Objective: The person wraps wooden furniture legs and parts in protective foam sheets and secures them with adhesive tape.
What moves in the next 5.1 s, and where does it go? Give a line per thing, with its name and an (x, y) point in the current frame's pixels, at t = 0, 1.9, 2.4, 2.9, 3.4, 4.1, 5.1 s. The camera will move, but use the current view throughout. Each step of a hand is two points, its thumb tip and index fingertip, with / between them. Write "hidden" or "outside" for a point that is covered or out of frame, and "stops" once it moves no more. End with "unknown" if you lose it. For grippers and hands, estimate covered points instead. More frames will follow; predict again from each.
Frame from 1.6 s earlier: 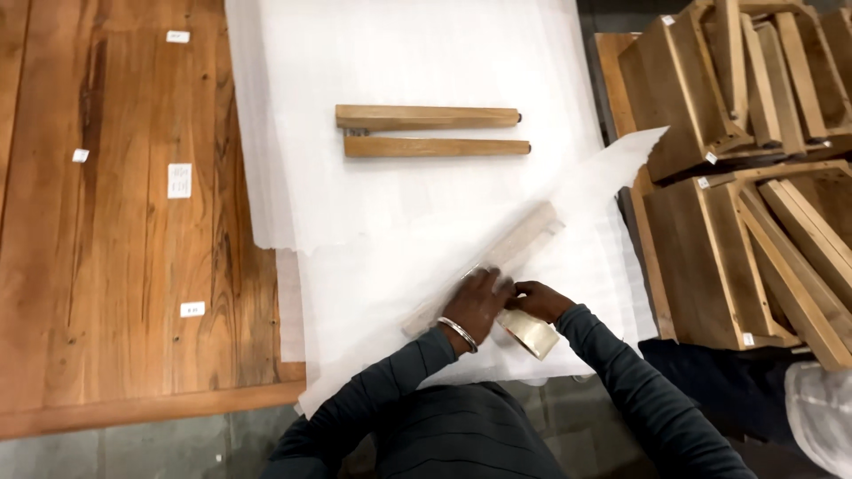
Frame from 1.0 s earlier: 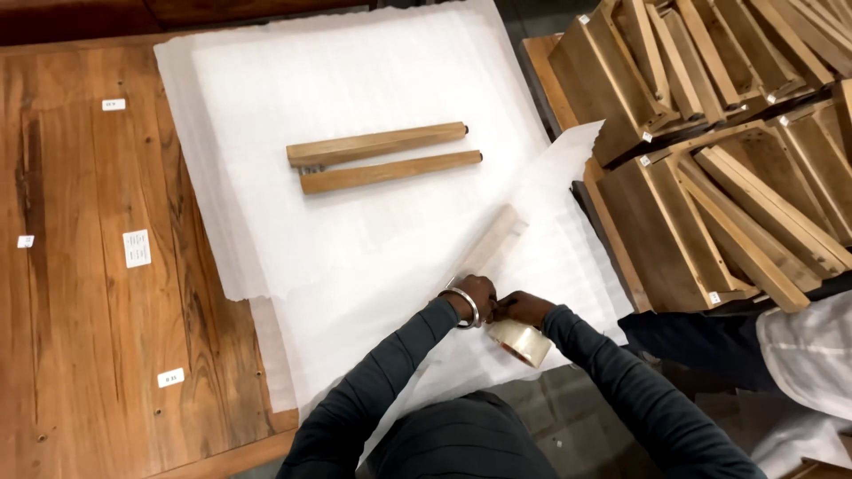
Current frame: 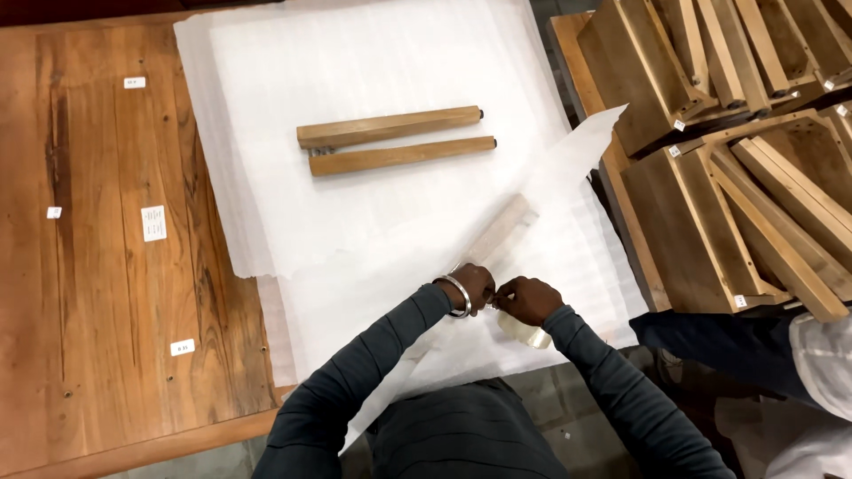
clear tape roll: (526, 329) (602, 412) (566, 405) (566, 405) (566, 405) (566, 405) (556, 394)
foam-wrapped bundle of legs: (471, 270) (483, 262) (453, 271) (434, 265) (444, 270) (474, 274) (477, 270)
left hand: (484, 302)/(483, 303) (470, 275)/(491, 239) (369, 283)/(333, 298) (349, 270)/(341, 269) (335, 270)/(343, 283) (388, 279)/(364, 257) (476, 287)/(447, 252)
right hand: (496, 304)/(500, 304) (728, 344)/(722, 302) (378, 281)/(369, 269) (352, 259)/(350, 225) (348, 282)/(346, 273) (403, 242)/(395, 230) (513, 371)/(510, 355)

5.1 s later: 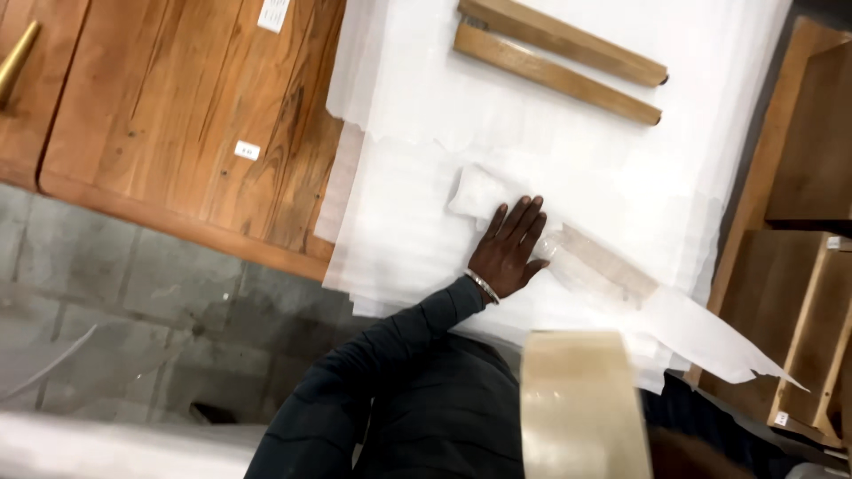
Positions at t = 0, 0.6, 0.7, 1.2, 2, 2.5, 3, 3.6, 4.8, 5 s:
clear tape roll: (580, 406) (546, 229) (545, 228) (542, 225) (639, 307) (614, 302) (606, 271) (599, 267) stops
foam-wrapped bundle of legs: (559, 247) (556, 235) (554, 239) (549, 239) (577, 255) (571, 258) (578, 254) stops
left hand: (547, 262)/(541, 213) (522, 278)/(535, 245) (523, 289)/(537, 253) (484, 233)/(450, 183) (515, 252)/(497, 183) (638, 320)/(638, 262) (632, 279)/(631, 247) stops
right hand: (619, 382)/(611, 360) (478, 196)/(499, 203) (475, 198)/(500, 204) (481, 193)/(503, 204) (613, 283)/(616, 278) (624, 270)/(631, 256) (659, 322)/(667, 316) (669, 307)/(686, 299) (665, 307)/(662, 300) (664, 325)/(662, 323)

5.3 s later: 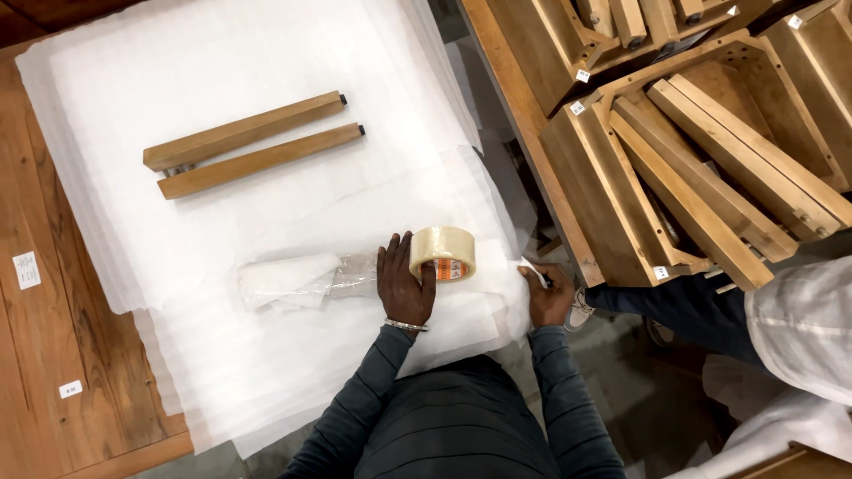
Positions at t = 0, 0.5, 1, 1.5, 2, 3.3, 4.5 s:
small white foam scrap: (522, 295) (521, 302) (526, 283) (578, 301) hidden hidden hidden
right hand: (520, 269)/(527, 269) (527, 274)/(529, 270) (528, 259)/(533, 260) (585, 278)/(598, 276) (485, 248)/(487, 224) (465, 254)/(472, 245) (455, 236)/(441, 222)

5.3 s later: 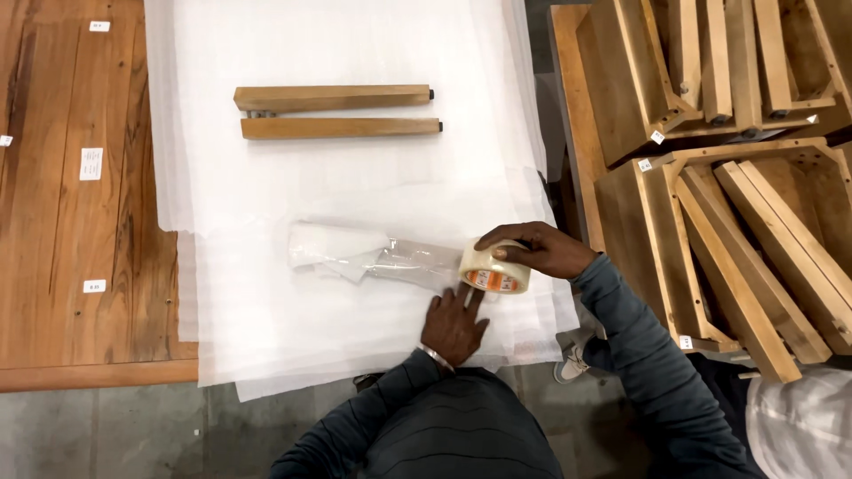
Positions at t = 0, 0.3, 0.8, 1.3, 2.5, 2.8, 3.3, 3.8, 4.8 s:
clear tape roll: (494, 267) (543, 272) (535, 282) (539, 279) (573, 283) (597, 292) (509, 390) outside (461, 386)
foam-wrapped bundle of legs: (399, 259) (399, 258) (400, 258) (396, 257) (408, 260) (404, 261) (389, 254) (384, 257) (326, 310)
tapered wooden leg: (339, 128) (339, 128) (339, 128) (339, 128) (339, 128) (339, 128) (339, 128) (339, 128) (302, 127)
tapered wooden leg: (333, 97) (333, 97) (333, 97) (333, 97) (333, 97) (333, 97) (333, 97) (333, 97) (300, 102)
left hand: (484, 322)/(482, 285) (477, 319)/(477, 276) (487, 307)/(479, 282) (442, 273)/(418, 236) (523, 275)/(522, 272) (517, 285)/(516, 279) (474, 275)/(473, 226) (386, 279)/(399, 235) (185, 176)/(137, 173)
right hand: (493, 253)/(479, 246) (516, 268)/(512, 262) (508, 280)/(515, 273) (508, 282)/(514, 275) (534, 290)/(538, 284) (592, 300)/(597, 290) unknown

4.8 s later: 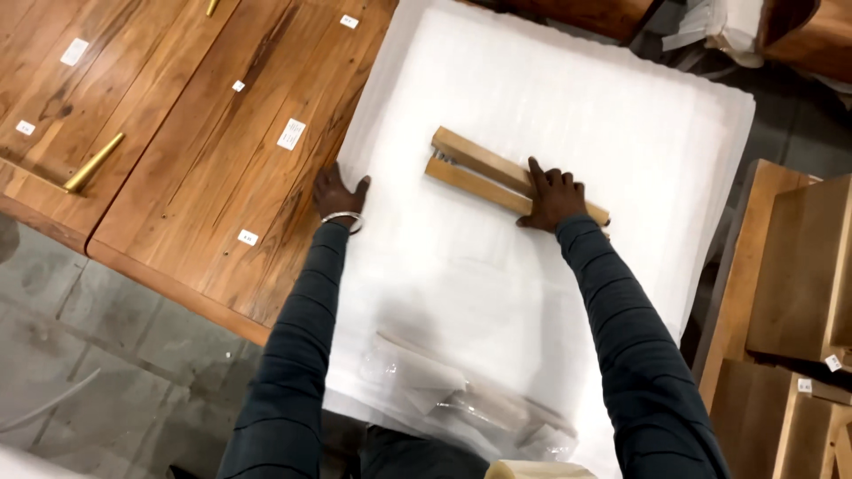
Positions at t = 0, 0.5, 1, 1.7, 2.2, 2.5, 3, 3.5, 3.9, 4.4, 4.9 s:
tapered wooden leg: (506, 198) (503, 209) (521, 250) (625, 179) (569, 208) (520, 217) (546, 207) (546, 207) (546, 207) (565, 222) (469, 306)
tapered wooden leg: (515, 174) (514, 197) (529, 241) (628, 166) (591, 181) (541, 200) (586, 205) stops
white foam sheet: (539, 180) (530, 169) (506, 158) (459, 201) (509, 230) (514, 236) (522, 236) (512, 237) (535, 239) (535, 252) (537, 247)
left hand: (370, 179)/(334, 160) (369, 150)/(350, 158) (309, 110)/(306, 124) (379, 300)/(352, 274) (568, 423)/(561, 368) (556, 420)/(549, 362) (478, 349)/(502, 322) (493, 357)/(509, 335) (510, 376)/(528, 355) (466, 336)/(477, 318) (429, 335)/(437, 325)
right hand: (517, 226)/(530, 159) (509, 237)/(532, 200) (516, 274)/(530, 251) (603, 191)/(611, 188) (584, 242)/(617, 206) (546, 231)/(555, 192) (596, 193)/(611, 179) (620, 172)/(646, 184) (667, 177)/(682, 187) (566, 243)/(586, 222) (499, 318)/(500, 295)

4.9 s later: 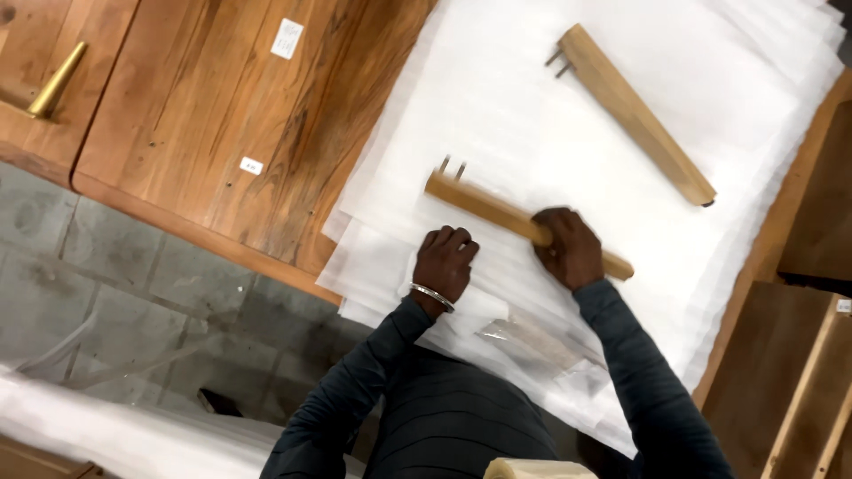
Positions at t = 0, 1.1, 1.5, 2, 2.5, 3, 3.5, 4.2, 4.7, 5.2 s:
tapered wooden leg: (527, 226) (506, 264) (507, 254) (519, 247) (541, 212) (541, 208) (484, 167) stops
tapered wooden leg: (636, 116) (636, 116) (636, 116) (636, 116) (636, 116) (636, 119) (622, 82) stops
white foam sheet: (572, 166) (567, 168) (569, 156) (578, 149) (587, 121) (594, 108) (604, 110) (596, 81) stops
left hand: (463, 261)/(472, 250) (472, 262)/(470, 256) (489, 226)/(485, 225) (479, 239)/(484, 210) (505, 191)/(493, 173) (478, 144)/(456, 144) (430, 133)/(397, 111) (401, 104)/(396, 104) (402, 111)/(401, 111) (400, 112)/(403, 108)
right hand: (535, 242)/(537, 217) (497, 264)/(510, 242) (498, 255)/(505, 237) (498, 251)/(505, 221) (524, 199)/(526, 182) (608, 131)/(638, 98) (543, 95)/(553, 56) (414, 107)/(408, 98) stops

